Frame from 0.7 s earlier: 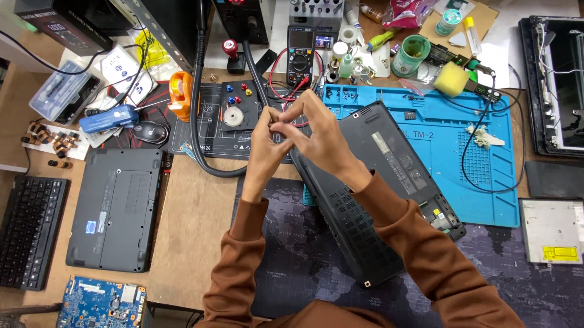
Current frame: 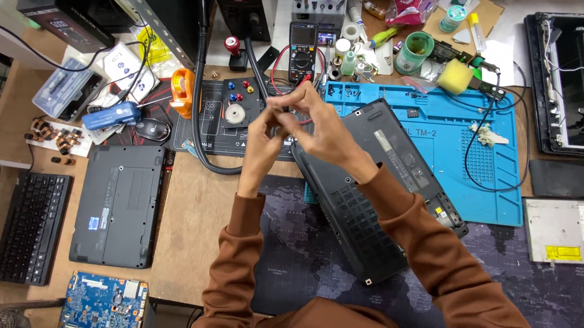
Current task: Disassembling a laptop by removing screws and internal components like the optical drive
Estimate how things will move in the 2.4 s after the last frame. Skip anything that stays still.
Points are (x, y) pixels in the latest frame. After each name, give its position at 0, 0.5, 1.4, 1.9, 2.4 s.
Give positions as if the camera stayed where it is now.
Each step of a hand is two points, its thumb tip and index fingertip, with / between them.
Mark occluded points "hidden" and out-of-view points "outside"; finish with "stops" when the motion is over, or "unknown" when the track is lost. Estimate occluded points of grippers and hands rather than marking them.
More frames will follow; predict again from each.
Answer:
black-handled precision screwdriver: (280, 128) (287, 122) (283, 121) (290, 124) (333, 130)
left hand: (294, 124)/(294, 120) (295, 130)/(295, 131) (287, 123)/(290, 117) (291, 123)/(292, 120) (336, 129)/(336, 126)
right hand: (280, 118)/(283, 104) (272, 128)/(282, 107) (286, 123)/(283, 95) (347, 141)/(343, 134) (424, 112)/(425, 110)

